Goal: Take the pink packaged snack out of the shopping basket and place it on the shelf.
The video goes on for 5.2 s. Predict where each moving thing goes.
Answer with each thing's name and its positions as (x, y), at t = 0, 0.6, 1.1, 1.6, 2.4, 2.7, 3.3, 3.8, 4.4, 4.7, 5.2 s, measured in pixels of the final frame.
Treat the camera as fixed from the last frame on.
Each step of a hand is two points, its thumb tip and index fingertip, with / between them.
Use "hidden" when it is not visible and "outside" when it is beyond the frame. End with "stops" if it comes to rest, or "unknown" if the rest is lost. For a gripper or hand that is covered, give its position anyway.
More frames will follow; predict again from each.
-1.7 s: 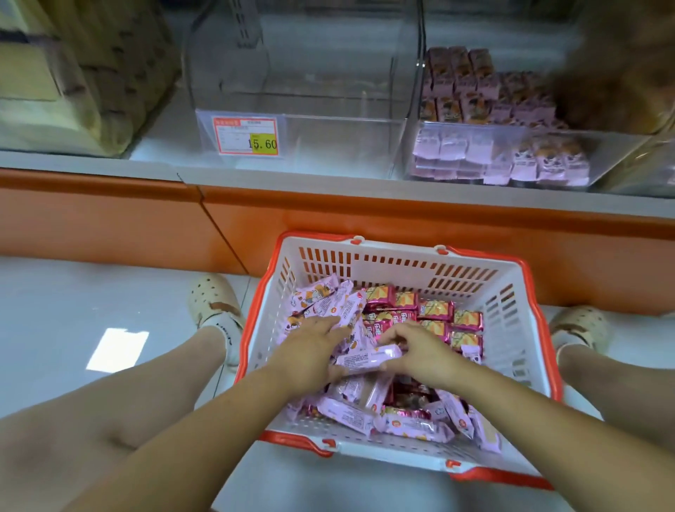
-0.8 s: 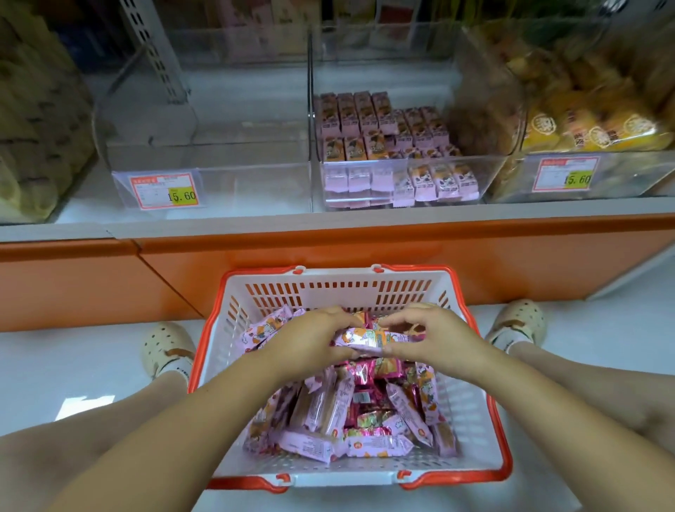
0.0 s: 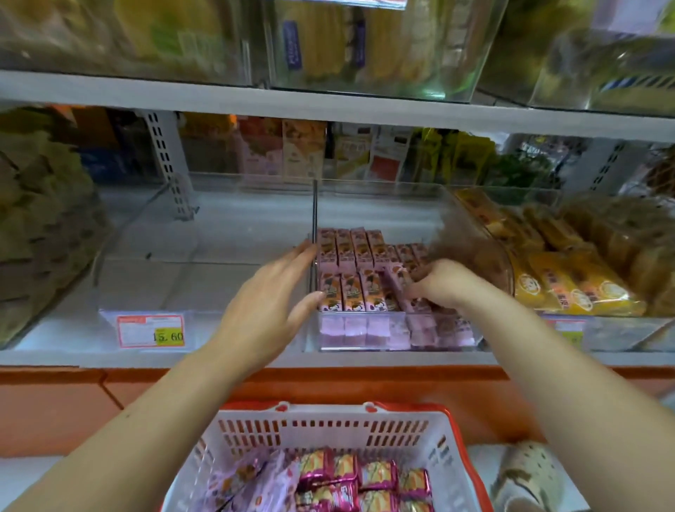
light pink snack bar: (407, 295) (391, 293) stops
light pink snack bar: outside outside outside outside (366, 491) (399, 406) (403, 241) (393, 249) stops
left hand: (321, 294)/(315, 241) (272, 405)/(283, 363) outside outside outside/(367, 482) (364, 416)/(367, 370) (327, 277)/(326, 228) (328, 279)/(327, 232) outside/(281, 482) outside outside
right hand: (400, 293)/(412, 293) (407, 295)/(404, 271) outside outside outside/(369, 484) (403, 415)/(410, 376) (397, 238)/(402, 240) (392, 246)/(401, 249) (345, 450)/(336, 432) outside outside

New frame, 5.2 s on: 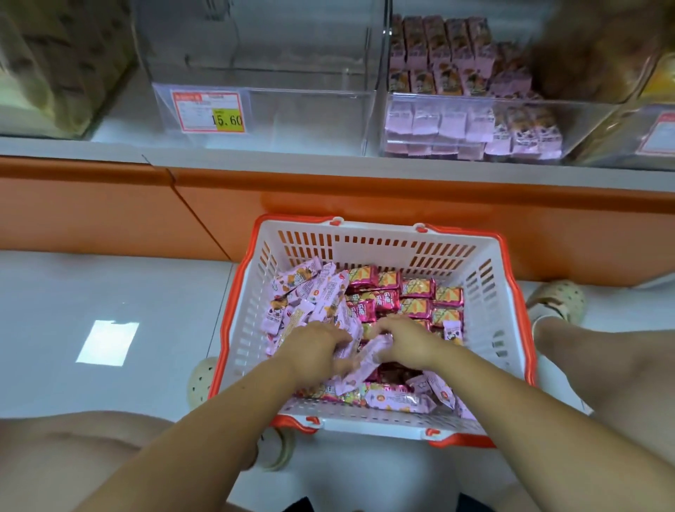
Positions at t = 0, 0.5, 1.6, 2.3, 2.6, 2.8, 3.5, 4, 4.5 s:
light pink snack bar: (362, 364) (383, 320) (466, 157) (500, 83) (503, 82) (503, 84) stops
light pink snack bar: hidden hidden hidden hidden hidden hidden (334, 295) (370, 288) (402, 291)
left hand: (357, 362)/(344, 350) (381, 338)/(374, 319) (408, 145)/(415, 92) (387, 79)/(388, 10) (385, 83)/(389, 14) (360, 163)/(375, 125) (332, 312)/(317, 298) (363, 307)/(360, 282) (407, 314)/(400, 258)
right hand: (373, 356)/(371, 337) (386, 306)/(390, 307) (463, 212)/(465, 166) (493, 100)/(503, 100) (496, 84)/(517, 75) (456, 82)/(454, 57) (362, 306)/(353, 272) (378, 284)/(389, 260) (412, 274)/(415, 265)

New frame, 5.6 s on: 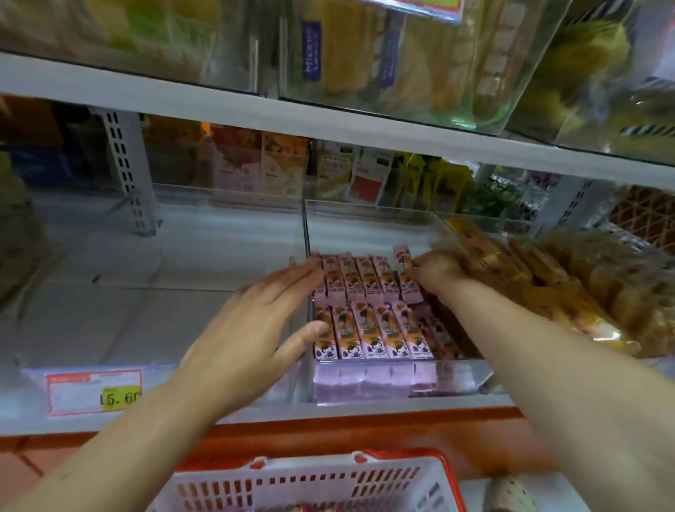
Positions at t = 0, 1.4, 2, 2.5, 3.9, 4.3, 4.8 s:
light pink snack bar: hidden outside outside outside (427, 326) (432, 330) (432, 330)
left hand: (325, 324)/(327, 263) outside outside outside (312, 354)/(308, 287) (274, 430)/(282, 373) outside
right hand: (408, 269)/(412, 271) outside outside outside (435, 333)/(439, 328) (440, 346)/(438, 311) outside

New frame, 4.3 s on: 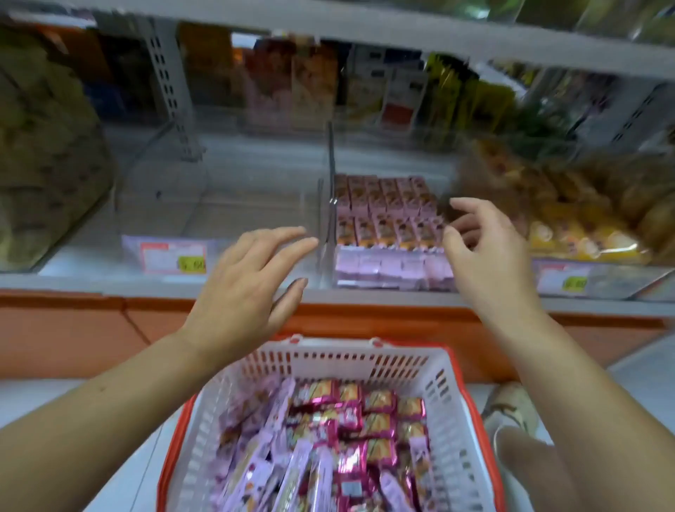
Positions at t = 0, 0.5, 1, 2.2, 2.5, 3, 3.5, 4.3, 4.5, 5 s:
light pink snack bar: hidden (316, 499) (332, 494) (379, 406) (420, 277) (450, 177) (439, 197) stops
light pink snack bar: hidden hidden hidden hidden hidden hidden hidden hidden outside (258, 502)
left hand: (302, 291)/(308, 254) (250, 508)/(273, 467) (290, 476)/(304, 422) (381, 445)/(375, 375) (420, 341)/(414, 261) (347, 209)/(346, 156) (341, 214)/(343, 154) (331, 247)/(330, 209) (327, 387)/(336, 352) outside/(253, 479)
right hand: (443, 239)/(445, 211) (316, 506)/(302, 476) (326, 490)/(311, 458) (378, 404)/(395, 354) (405, 299)/(421, 256) (447, 170)/(453, 173) (444, 188)/(442, 195) (424, 234)/(416, 210) (369, 404)/(363, 386) (346, 490)/(344, 460)

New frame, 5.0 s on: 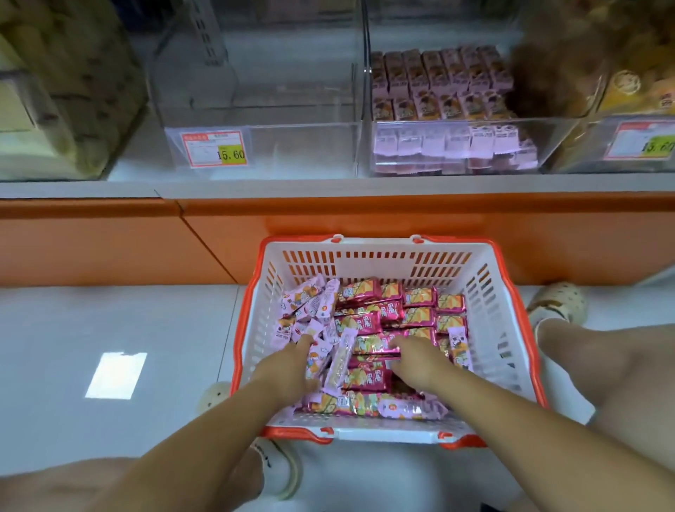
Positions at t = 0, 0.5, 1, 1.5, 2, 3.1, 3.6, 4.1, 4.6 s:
light pink snack bar: (315, 359) (366, 329) (393, 325) (408, 295) (540, 56) (512, 107) (518, 108) (523, 108) (523, 108)
light pink snack bar: (443, 379) (443, 379) (443, 379) (443, 379) hidden hidden hidden (443, 380) (434, 360)
left hand: (316, 379)/(309, 349) (381, 340)/(359, 321) (400, 347)/(395, 323) (405, 328)/(401, 304) (399, 70)/outside (374, 85)/(371, 14) (360, 147)/(367, 109) (339, 359)/(347, 338) (358, 365)/(359, 336)
right hand: (390, 359)/(388, 339) (373, 317)/(373, 308) (391, 304)/(391, 299) (406, 301)/(411, 273) (530, 66)/(543, 28) (528, 112)/(516, 86) (488, 104)/(488, 68) (434, 365)/(446, 367) (419, 343)/(427, 338)

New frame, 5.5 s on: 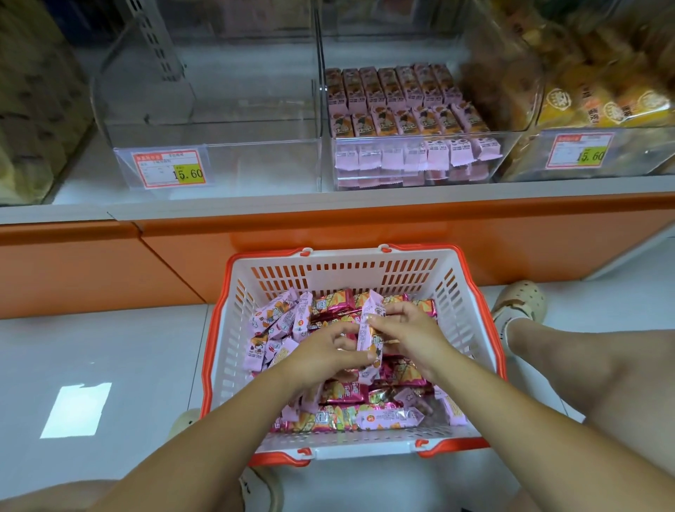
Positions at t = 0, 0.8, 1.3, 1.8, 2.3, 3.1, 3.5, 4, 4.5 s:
light pink snack bar: (370, 336) (356, 289) (407, 83) (338, 81) stops
light pink snack bar: hidden (434, 349) (434, 349) (434, 349) (434, 349) (425, 346) (382, 346) (389, 311) (382, 293)
left hand: (376, 356)/(365, 329) (352, 288)/(350, 259) (334, 90)/(319, 40) (331, 90)/(332, 30) (348, 187)/(354, 162) (338, 364)/(341, 331) (372, 359)/(372, 326) (386, 341)/(378, 309) (390, 324)/(375, 279)
right hand: (366, 318)/(377, 311) (377, 305)/(376, 286) (400, 92)/(408, 69) (330, 65)/(332, 68) (440, 117)/(433, 100) (419, 355)/(431, 343) (387, 351)/(377, 318) (401, 304)/(405, 295) (384, 304)/(387, 268)

